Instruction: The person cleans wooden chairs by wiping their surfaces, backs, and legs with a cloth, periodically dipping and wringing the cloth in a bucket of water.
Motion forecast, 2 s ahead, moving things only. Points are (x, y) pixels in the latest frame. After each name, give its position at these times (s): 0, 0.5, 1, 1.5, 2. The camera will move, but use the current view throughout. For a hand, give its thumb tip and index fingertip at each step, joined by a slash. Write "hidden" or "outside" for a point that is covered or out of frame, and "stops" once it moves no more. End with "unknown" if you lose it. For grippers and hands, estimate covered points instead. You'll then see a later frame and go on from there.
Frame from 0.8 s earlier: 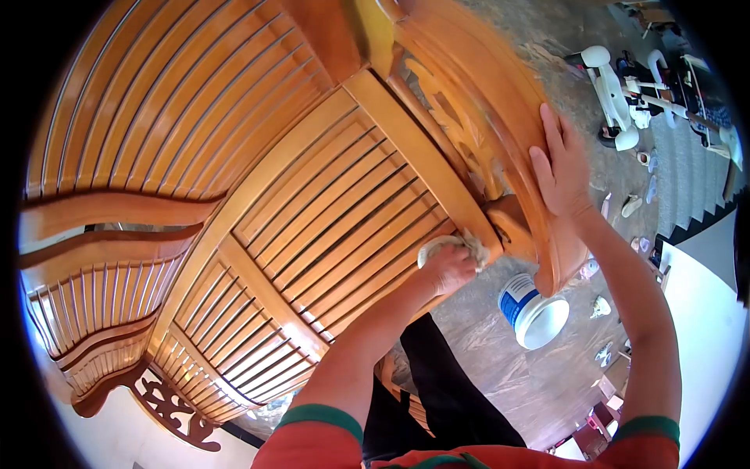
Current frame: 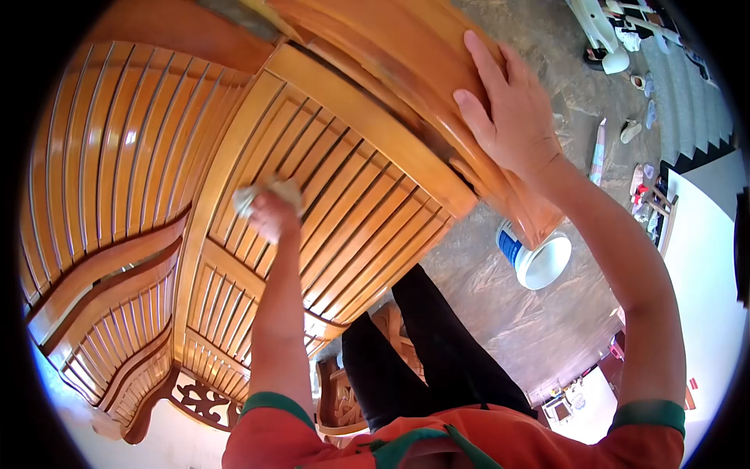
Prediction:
off-white cleaning cloth: (268, 196) (400, 255) (342, 315) (498, 319) (559, 271)
left hand: (276, 192)/(261, 196) (402, 275)/(406, 266) (352, 327)/(345, 324) (497, 314)/(492, 313) (549, 277)/(552, 263)
right hand: (464, 93)/(472, 40) (466, 100)/(480, 46) (495, 110)/(524, 76) (521, 329)/(514, 317) (564, 303)/(557, 296)

